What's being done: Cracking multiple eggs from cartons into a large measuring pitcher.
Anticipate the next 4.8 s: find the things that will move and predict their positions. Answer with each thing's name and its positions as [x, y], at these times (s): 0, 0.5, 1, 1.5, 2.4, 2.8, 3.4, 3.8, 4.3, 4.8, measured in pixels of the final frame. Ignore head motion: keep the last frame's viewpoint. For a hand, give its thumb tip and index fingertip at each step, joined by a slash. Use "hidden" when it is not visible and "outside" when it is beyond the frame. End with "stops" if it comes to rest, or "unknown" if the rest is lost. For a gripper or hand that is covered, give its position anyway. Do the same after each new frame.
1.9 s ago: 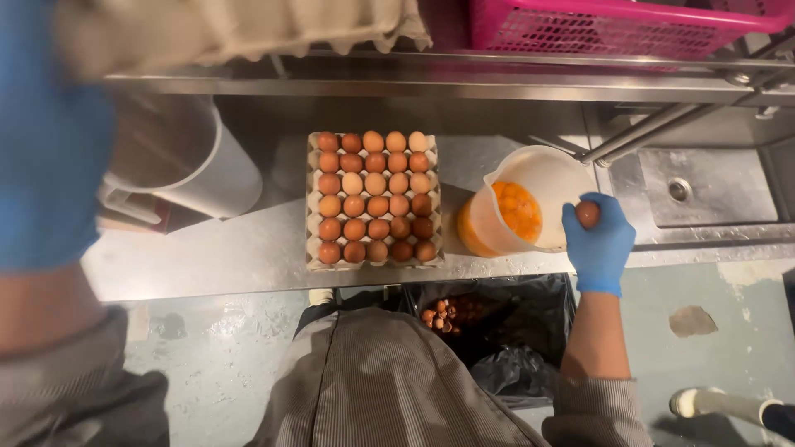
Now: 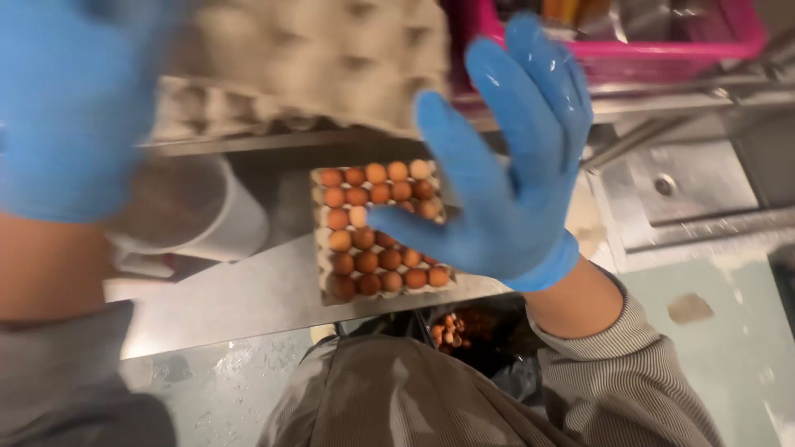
empty cardboard egg tray: hidden [277, 24] [152, 72] [151, 10] [427, 94] stops
brown egg: [439, 276] [439, 276] [439, 276] [439, 276] [483, 264] [479, 271] [606, 262] [605, 215] hidden hidden
brown egg: [432, 257] [432, 257] [432, 257] [432, 257] [432, 257] [432, 257] [439, 247] [444, 242] [548, 257] [619, 257]
brown egg: [420, 218] [420, 218] [420, 218] [420, 218] [420, 218] [420, 218] [420, 218] [420, 218] [420, 218] [448, 220]
right hand: [388, 185]/[423, 91] [328, 49]/outside [303, 57]/[303, 11] [207, 15]/[159, 1] [548, 265]/[547, 244] [558, 297]/[580, 271] [619, 249]/[646, 230] [622, 210]/[639, 194] [586, 274]/[623, 227] [608, 247]/[637, 232]

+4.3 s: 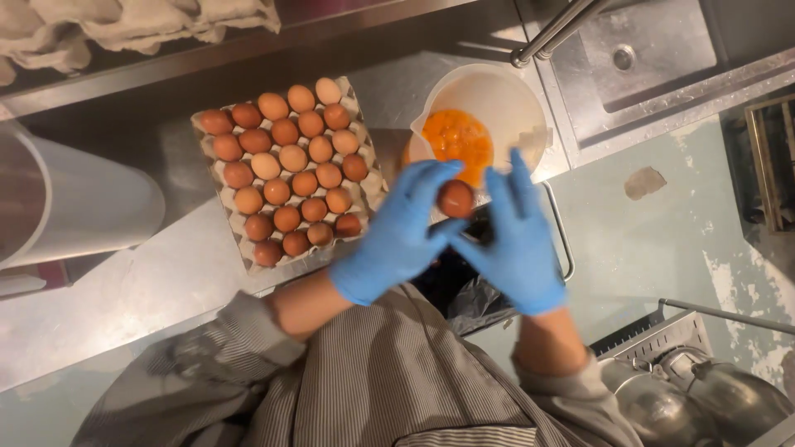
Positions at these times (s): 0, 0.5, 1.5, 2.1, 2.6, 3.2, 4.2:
brown egg: [456, 199] [539, 183] hidden hidden hidden hidden hidden
brown egg: [354, 168] [363, 169] [481, 209] [529, 175] [555, 216] hidden hidden
brown egg: [345, 142] [345, 142] [345, 142] [351, 148] [354, 149] [543, 206] [593, 195]
left hand: [455, 224]/[451, 165] [366, 184]/[358, 159] [479, 225]/[471, 178] [349, 156]/[337, 135] [366, 162]/[349, 129] [397, 234]/[395, 231] [345, 133]/[333, 111]
right hand: [466, 223]/[495, 165] [503, 182]/[530, 160] [458, 223]/[483, 175] [508, 166]/[534, 146] [533, 207]/[573, 167] [507, 199]/[536, 174] [560, 191]/[587, 171]

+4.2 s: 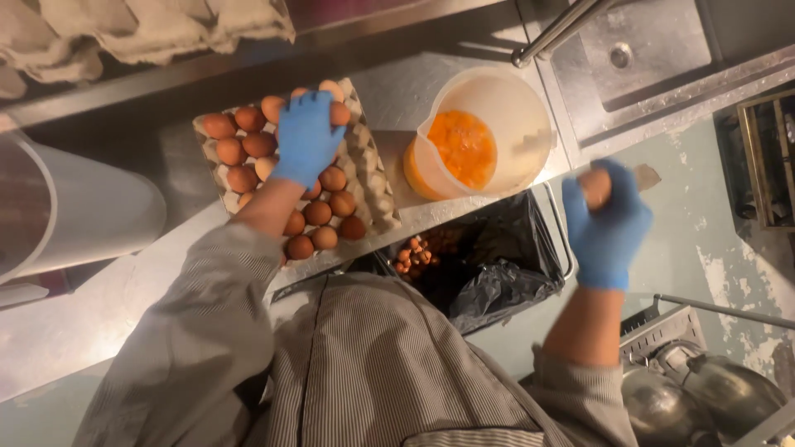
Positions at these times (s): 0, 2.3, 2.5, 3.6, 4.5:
pale brown egg: [330, 91] [314, 177] [356, 193] [516, 146] hidden
brown egg: [318, 212] hidden hidden hidden [467, 211]
left hand: [342, 127]/[330, 105] [328, 209]/[332, 185] [341, 204]/[344, 176] [330, 216]/[315, 197] [459, 209]/[454, 176]
right hand: [560, 185]/[588, 164] [485, 231]/[522, 185] [425, 237]/[447, 169] [485, 144]/[507, 125] [454, 218]/[475, 174]

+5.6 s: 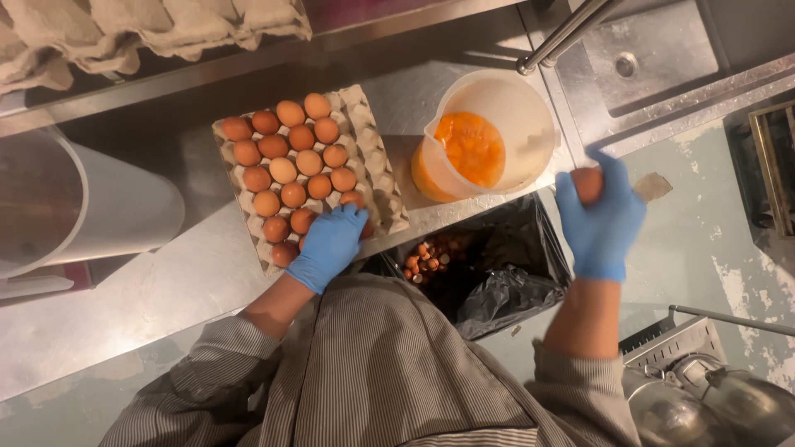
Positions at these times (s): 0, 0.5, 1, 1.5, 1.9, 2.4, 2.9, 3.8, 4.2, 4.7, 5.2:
brown egg: [364, 227] [484, 212] [541, 169] [567, 162] hidden hidden hidden hidden hidden hidden hidden
brown egg: [353, 201] [353, 201] [358, 202] [345, 185] [455, 211] [540, 190] [524, 133] hidden hidden hidden hidden
brown egg: [343, 179] [343, 179] [343, 179] [343, 179] [343, 179] [349, 180] [347, 174] [519, 187] [520, 160] [581, 186] hidden
brown egg: [335, 155] [335, 155] [335, 155] [335, 155] [335, 155] [335, 155] [335, 155] [335, 155] [340, 159] [333, 147] [493, 198]
left hand: [357, 235]/[355, 219] [471, 237]/[462, 193] [359, 218]/[351, 194] [353, 203]/[342, 173] [464, 231]/[451, 187] [363, 182]/[348, 155] [338, 183]/[335, 163] [387, 201]/[374, 169] [341, 170]/[333, 148] [341, 159]/[325, 140] [448, 211]/[450, 182]
right hand: [555, 174]/[587, 155] [471, 209]/[486, 182] [517, 163]/[545, 144] [540, 153]/[570, 131] [478, 239]/[510, 182] [516, 183]/[539, 163] [505, 130]/[532, 114] [506, 186]/[528, 165] [501, 153]/[528, 137] [549, 180]/[580, 160] [471, 203]/[501, 169]

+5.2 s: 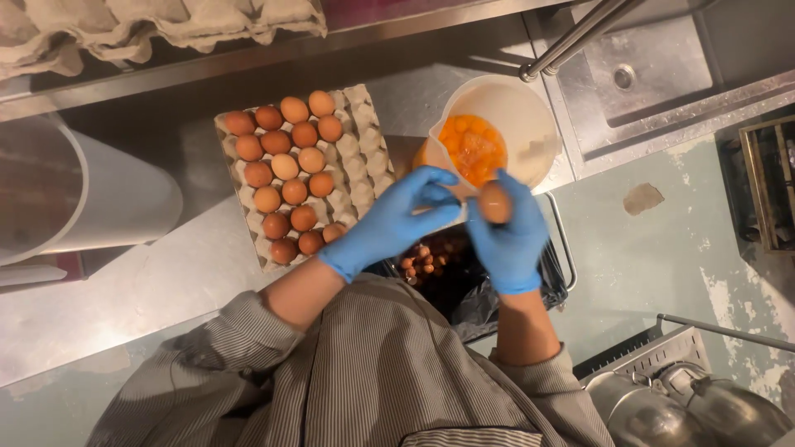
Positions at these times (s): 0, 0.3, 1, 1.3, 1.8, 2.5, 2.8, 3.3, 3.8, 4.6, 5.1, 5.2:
brown egg: [494, 204] [527, 206] [547, 132] [588, 147] hidden hidden hidden hidden hidden hidden hidden hidden
brown egg: [329, 128] [329, 128] [343, 129] [336, 122] [466, 184] [536, 171] [524, 142] [521, 241] hidden hidden hidden hidden
brown egg: [320, 103] [320, 103] [320, 103] [320, 103] [320, 103] [325, 118] [334, 111] [383, 146] [530, 196] [577, 196] hidden hidden
brown egg: [334, 233] [334, 233] [334, 233] [334, 233] [334, 233] [334, 233] [334, 233] [334, 233] [338, 228] [344, 219] [490, 218] [532, 205]
left hand: [451, 215]/[453, 187] [351, 201]/[353, 180] [348, 141]/[339, 118] [339, 137]/[330, 113] [464, 208]/[462, 157] [334, 128]/[318, 97] [337, 119]/[329, 106] [381, 161]/[371, 134] [380, 238]/[371, 213] [349, 229]/[344, 202] [451, 239]/[440, 183] [421, 229]/[408, 183]
right hand: [472, 208]/[502, 176] [514, 199]/[537, 182] [526, 127]/[556, 99] [561, 147]/[599, 113] [468, 222]/[507, 172] [512, 170]/[541, 148] [502, 140]/[530, 123] [524, 222]/[576, 178] [516, 194]/[535, 175] [545, 190]/[580, 168] [475, 217]/[494, 186] [507, 200]/[529, 177]

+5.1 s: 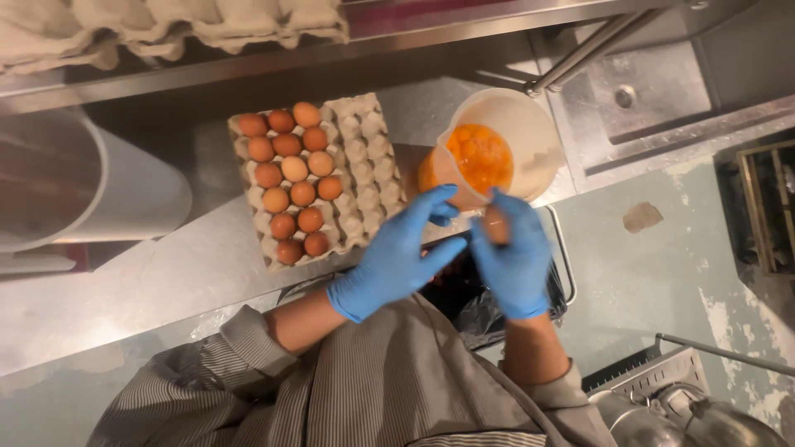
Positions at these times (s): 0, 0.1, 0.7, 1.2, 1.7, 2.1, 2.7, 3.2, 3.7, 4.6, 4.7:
brown egg: [496, 223] [538, 212] [516, 151] [495, 236] hidden hidden hidden hidden hidden hidden hidden
brown egg: [329, 187] [329, 187] [332, 184] [419, 189] [530, 205] [517, 163] [527, 239] hidden hidden hidden hidden
brown egg: [320, 163] [320, 163] [320, 163] [320, 163] [320, 163] [321, 162] [374, 156] [538, 203] [533, 152] hidden hidden
brown egg: [314, 139] [314, 139] [314, 139] [314, 139] [314, 139] [314, 139] [314, 139] [314, 139] [319, 131] [563, 219] [532, 211]
left hand: [457, 244]/[448, 187] [426, 233]/[415, 186] [331, 197]/[323, 177] [424, 209]/[413, 172] [374, 206]/[363, 176] [326, 174]/[314, 143] [381, 176]/[367, 150] [405, 190]/[393, 156] [319, 145]/[307, 125] [433, 226]/[424, 201] [403, 210]/[393, 191]
right hand: [481, 222]/[501, 192] [512, 206]/[535, 184] [504, 148]/[519, 141] [490, 228]/[525, 183] [511, 195]/[532, 178] [501, 155]/[523, 144] [523, 231]/[571, 192] [521, 198]/[539, 178] [521, 151]/[538, 139] [539, 208]/[562, 196] [528, 209]/[549, 195]

